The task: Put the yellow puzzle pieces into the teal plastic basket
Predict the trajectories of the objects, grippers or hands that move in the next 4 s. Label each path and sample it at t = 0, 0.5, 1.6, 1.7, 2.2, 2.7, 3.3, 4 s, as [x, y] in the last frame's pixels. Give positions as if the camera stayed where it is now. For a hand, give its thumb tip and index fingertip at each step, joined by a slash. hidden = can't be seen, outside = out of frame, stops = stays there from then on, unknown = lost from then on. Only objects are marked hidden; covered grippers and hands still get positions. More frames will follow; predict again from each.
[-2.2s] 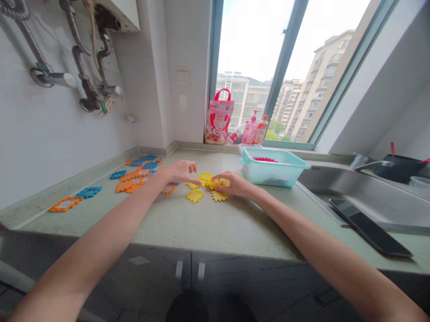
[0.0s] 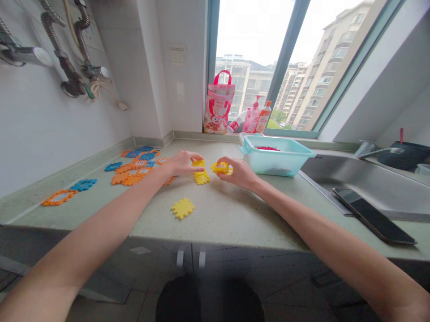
yellow open-frame puzzle piece: [222, 168] [221, 169] [222, 178] [221, 179] [217, 180] [230, 167] [231, 176] [223, 182]
solid yellow square puzzle piece: [183, 208] [183, 208] [183, 208] [183, 208] [183, 208] [183, 208] [195, 183] hidden
yellow puzzle piece: [198, 164] hidden [207, 177] [207, 177] [202, 177] [186, 192] [194, 180] [216, 160]
yellow square puzzle piece: [202, 178] [202, 178] [213, 185] stops
right hand: [219, 174]/[217, 166] [216, 176]/[215, 168] [219, 188]/[216, 177] [219, 188]/[216, 178] [216, 190]/[211, 179] [229, 175]/[226, 165] [234, 187]/[229, 173] [220, 196]/[216, 180]

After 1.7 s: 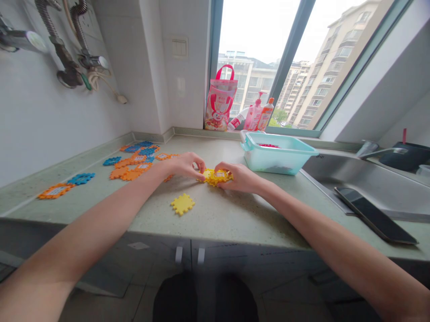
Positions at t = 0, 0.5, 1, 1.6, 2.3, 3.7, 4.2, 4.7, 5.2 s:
yellow open-frame puzzle piece: [221, 175] [217, 177] [231, 163] [232, 172] [224, 179] [302, 187] [302, 187] [313, 181] [317, 210]
solid yellow square puzzle piece: [183, 204] [183, 204] [183, 204] [194, 179] hidden [232, 186] stops
yellow puzzle piece: [207, 174] [202, 173] [186, 188] [195, 176] [217, 156] [218, 159] [223, 163] [224, 168] [225, 167]
yellow rectangular puzzle piece: [207, 163] [207, 163] [207, 163] [207, 163] [207, 163] [207, 163] [207, 163] [207, 163] [311, 213]
left hand: [203, 179]/[202, 175] [200, 181]/[204, 171] [181, 194]/[192, 185] [198, 187]/[198, 177] [222, 160]/[218, 155] [223, 163]/[220, 159] [227, 167]/[226, 162] [229, 175]/[228, 168] [230, 173]/[228, 167]
right hand: [220, 185]/[216, 174] [216, 187]/[211, 176] [229, 171]/[227, 162] [234, 183]/[229, 169] [221, 192]/[216, 177] [276, 129]/[277, 128] [301, 175]/[298, 175] [306, 187]/[304, 181] [307, 215]/[300, 203]

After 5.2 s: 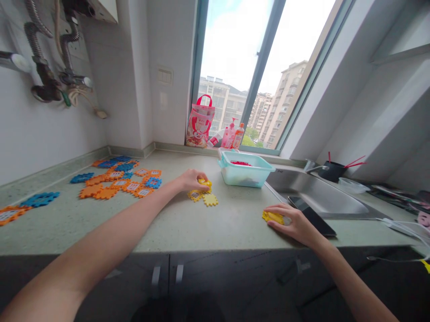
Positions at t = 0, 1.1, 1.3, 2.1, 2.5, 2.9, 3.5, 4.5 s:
yellow open-frame puzzle piece: [275, 216] [200, 191] [198, 195] [212, 185] [213, 195] [217, 184] hidden hidden
solid yellow square puzzle piece: [210, 200] [210, 200] [210, 200] [210, 200] [209, 200] [217, 187] hidden hidden
yellow puzzle piece: [204, 182] [191, 173] [192, 173] [191, 174] [192, 174] [191, 174] [192, 174] hidden
yellow rectangular puzzle piece: [270, 219] [194, 192] [193, 195] [210, 186] [210, 197] [217, 185] hidden hidden
yellow square puzzle piece: [196, 196] [192, 196] [196, 194] [212, 186] [211, 198] [217, 186] hidden hidden
left hand: [208, 188]/[207, 183] [196, 177]/[193, 172] [196, 178]/[194, 173] [196, 179]/[194, 175] [196, 179]/[193, 174] [196, 179]/[194, 174] [197, 179]/[194, 174] [230, 142]/[222, 144]
right hand: [268, 221]/[263, 212] [194, 197]/[193, 190] [192, 201]/[190, 195] [208, 189]/[206, 184] [210, 201]/[204, 192] [217, 187]/[210, 181] [258, 149]/[264, 138] [216, 187]/[208, 187]

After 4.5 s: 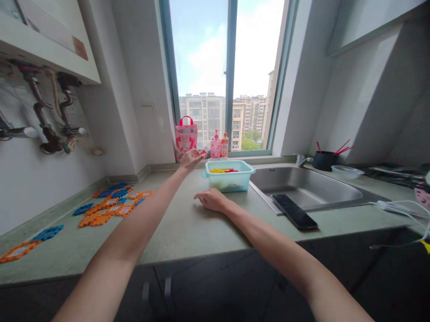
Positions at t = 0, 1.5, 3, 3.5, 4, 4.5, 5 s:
orange open-frame puzzle piece: [19, 251] [19, 251] [19, 251] [19, 251] [19, 251] [19, 251] [173, 211]
cluster of orange puzzle pieces: [99, 216] [99, 216] [99, 216] [99, 216] [99, 216] [110, 219] [138, 227]
left hand: [205, 156]/[200, 158] [181, 181]/[201, 194] [151, 204]/[146, 194] [101, 201]/[96, 196] [117, 203]/[117, 201] [113, 222]/[109, 212] [156, 222]/[143, 222]
right hand: [201, 199]/[194, 199] [165, 209]/[173, 182] [176, 205]/[174, 190] [177, 204]/[175, 191] [178, 203]/[175, 191] [177, 204]/[175, 191] [168, 217]/[165, 209]

